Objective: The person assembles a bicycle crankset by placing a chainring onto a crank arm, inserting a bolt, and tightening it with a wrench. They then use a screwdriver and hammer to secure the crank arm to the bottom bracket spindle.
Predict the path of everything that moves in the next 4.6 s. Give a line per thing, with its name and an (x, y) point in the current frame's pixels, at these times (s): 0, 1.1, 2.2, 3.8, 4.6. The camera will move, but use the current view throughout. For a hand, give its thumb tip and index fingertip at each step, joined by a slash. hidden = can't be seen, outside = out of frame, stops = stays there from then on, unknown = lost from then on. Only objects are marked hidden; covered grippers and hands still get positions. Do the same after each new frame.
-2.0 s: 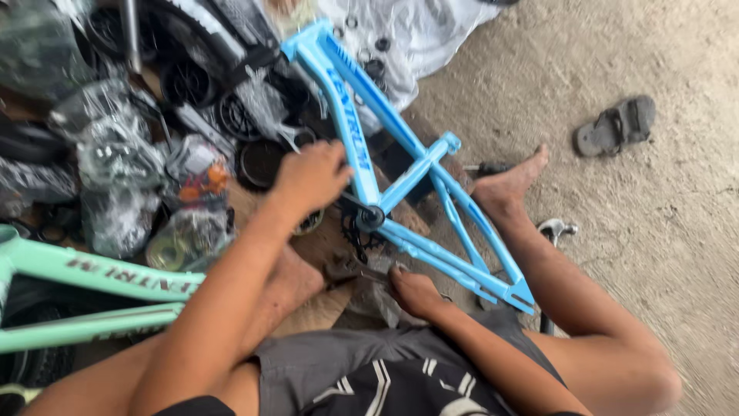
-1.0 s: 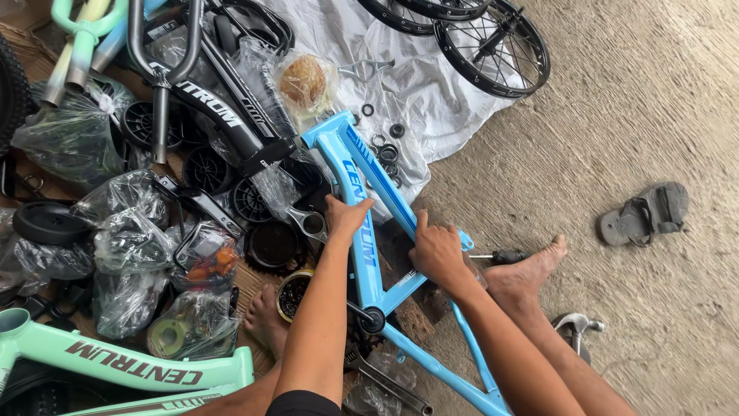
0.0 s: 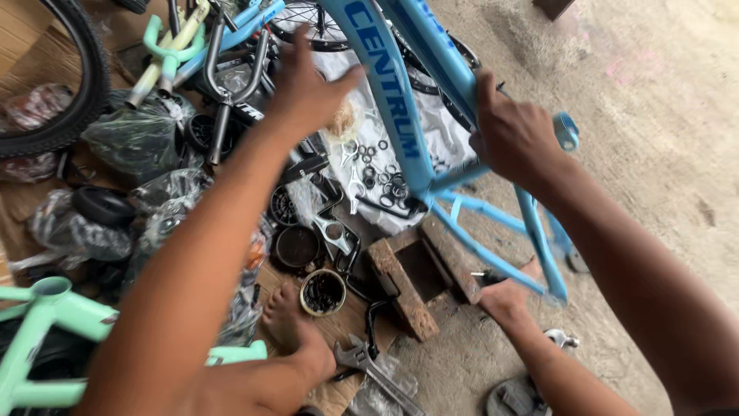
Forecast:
light blue bicycle frame: (450, 139) (389, 87) (426, 132) stops
left hand: (356, 78)/(299, 22) (280, 220)/(268, 194) (267, 257)/(251, 230) (259, 320)/(231, 295) (291, 285)/(271, 255)
right hand: (478, 132)/(486, 84) (423, 94)/(419, 74) (508, 266)/(500, 240) unknown

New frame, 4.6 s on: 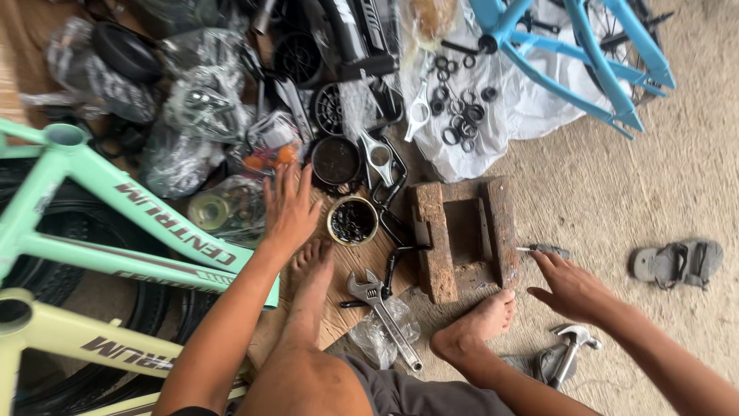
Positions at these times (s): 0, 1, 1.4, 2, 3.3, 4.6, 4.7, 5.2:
yellow tin of small parts: (352, 221) (359, 221) (321, 211) stops
black one-piece crank arm: (390, 214) (390, 214) (390, 214) (390, 214) (405, 232) (490, 262) (489, 263) (493, 269)
round black lid: (336, 159) (336, 159) (336, 159) (336, 159) (336, 159) (336, 159) (350, 168) (341, 168)
left hand: (321, 203)/(307, 164) (344, 256)/(367, 195) (311, 244)/(329, 182) (368, 238)/(373, 224) (386, 243)/(384, 233) (347, 199)/(346, 132) (342, 202)/(351, 134) (325, 195)/(352, 131)
right hand: (526, 289)/(530, 249) (492, 282)/(513, 240) (489, 282)/(516, 240) (490, 283)/(516, 241) (455, 258)/(447, 226) (481, 260)/(469, 239) (481, 260)/(470, 239) (484, 264)/(474, 243)

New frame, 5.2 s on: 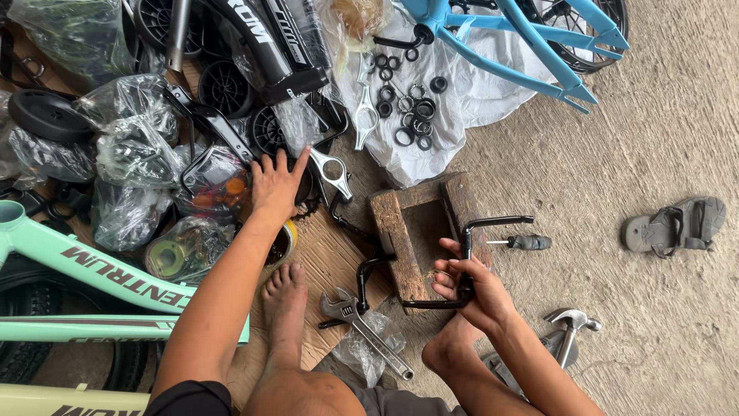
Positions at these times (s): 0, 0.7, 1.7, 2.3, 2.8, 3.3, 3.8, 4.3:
black one-piece crank arm: (465, 266) (460, 267) (428, 266) (424, 274) (450, 257) (447, 250) (448, 228) (436, 313)
black toothed chainring: hidden hidden hidden (364, 177) (430, 232) (455, 213) (487, 271) (475, 314)
round black lid: (294, 187) (343, 257) hidden (346, 272) stops
left hand: (292, 212)/(305, 145) (353, 270)/(352, 215) unknown
right hand: (455, 262)/(444, 241) (454, 263)/(443, 247) (416, 283)/(405, 268) (444, 297)/(429, 298) (460, 277)/(433, 288) (424, 267)/(411, 271) (427, 280)/(426, 280) (434, 291)/(442, 259)

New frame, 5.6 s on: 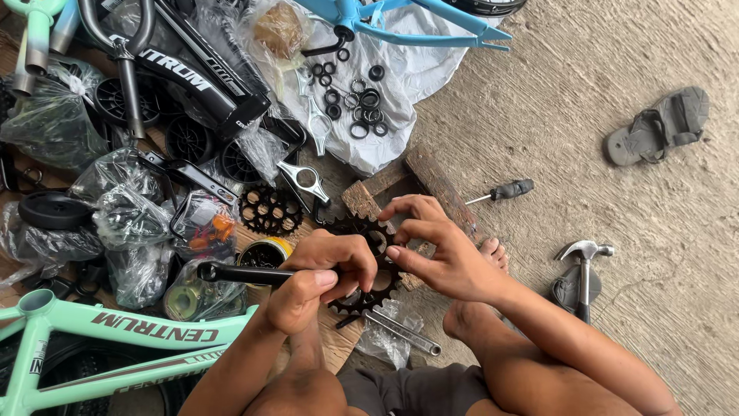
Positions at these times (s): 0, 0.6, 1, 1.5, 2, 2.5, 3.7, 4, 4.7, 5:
black one-piece crank arm: (289, 277) (298, 274) (295, 274) (305, 269) (311, 242) (328, 221) (343, 274) (341, 280) (344, 286) (348, 287)
black toothed chainring: (364, 266) (361, 282) (362, 276) (358, 280) (360, 262) (355, 230) (314, 259) (319, 263) stops
left hand: (326, 281)/(361, 285) (338, 285)/(370, 298) (340, 280)/(374, 288) (343, 280)/(378, 286) (340, 222)/(366, 239) (351, 241)/(337, 221) (322, 296)/(318, 267) (319, 298)/(318, 268) (323, 303)/(320, 276) (330, 293)/(325, 278)
right hand: (391, 258)/(402, 254) (393, 266)/(404, 263) (392, 261)/(402, 260) (397, 257)/(392, 275) (385, 269)/(379, 288) (367, 273)/(354, 271) (393, 105)/(391, 93) (355, 87)/(347, 83) (394, 86)/(386, 73) (390, 90)/(387, 74)

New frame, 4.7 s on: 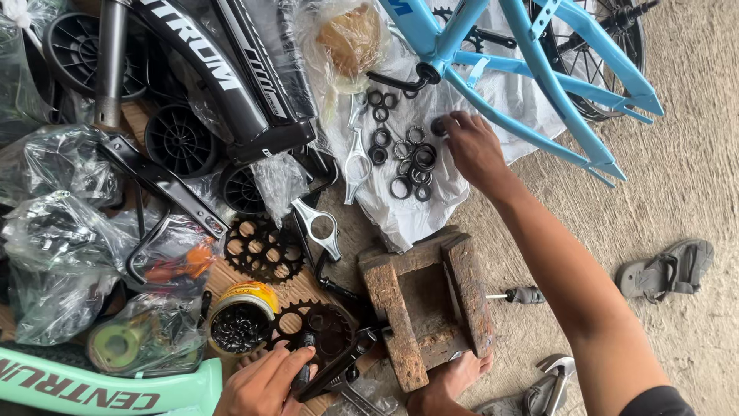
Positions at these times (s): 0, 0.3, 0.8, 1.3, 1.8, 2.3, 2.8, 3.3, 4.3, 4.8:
black one-piece crank arm: (329, 367) (336, 375) (326, 398) (343, 398) (340, 399) (407, 373) (403, 343) (417, 343) (436, 365) (386, 352)
black toothed chainring: (309, 335) (311, 339) (310, 368) (323, 369) (324, 367) (390, 334) (390, 313) (394, 311) (403, 320) (358, 325)
thin metal washer ring: (423, 193) (423, 193) (423, 193) (423, 193) (423, 193) (423, 193) (436, 230) (445, 351) hidden hidden
left hand: (300, 383)/(304, 348) (313, 379)/(311, 355) outside/(315, 414) (322, 413)/(318, 381) (328, 406)/(322, 383) (368, 382)/(385, 351) (378, 355)/(389, 329) (390, 352)/(396, 328) (413, 361)/(404, 330) (368, 358)/(365, 339)
right hand: (445, 139)/(443, 121) (438, 140)/(442, 121) (384, 135)/(380, 122) (358, 119)/(356, 111) (428, 129)/(427, 117) (418, 203)/(432, 182) (439, 250)/(436, 226) (458, 376)/(438, 325) (494, 345)/(472, 341) (430, 204)/(425, 184)

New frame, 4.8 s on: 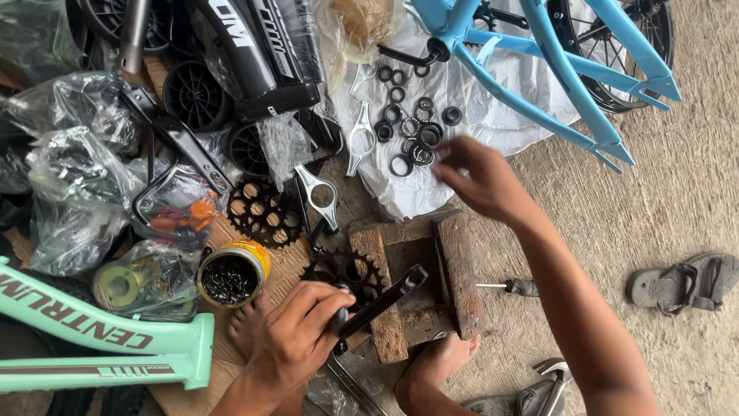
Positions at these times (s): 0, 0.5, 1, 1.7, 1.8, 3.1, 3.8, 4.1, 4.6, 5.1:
black one-piece crank arm: (367, 310) (362, 318) (376, 296) (394, 298) (394, 298) (392, 305) (404, 297) (422, 284) (423, 270) (407, 285)
black toothed chainring: (343, 281) (337, 288) (351, 276) (366, 274) (364, 272) (360, 277) (365, 270) stops
black bearing cone ring: (421, 155) (400, 141) (434, 254) (387, 303) (387, 303) (422, 282) (376, 312) (393, 299) (413, 274) (388, 293)
left hand: (350, 314)/(348, 294) (340, 327)/(341, 300) (346, 311)/(354, 287) (363, 316)/(367, 286) (364, 315)/(366, 285) (365, 316)/(367, 288) (370, 317)/(375, 286) (383, 302)/(381, 281) (389, 296)/(388, 265) (379, 301)/(377, 276)
right hand: (429, 176)/(427, 157) (387, 153)/(395, 134) (454, 273)/(447, 263) (404, 322)/(399, 273) (405, 318)/(399, 271) (432, 305)/(412, 269) (412, 311)/(401, 297) (427, 291)/(414, 278) (448, 260)/(431, 249) (429, 283)/(412, 270)

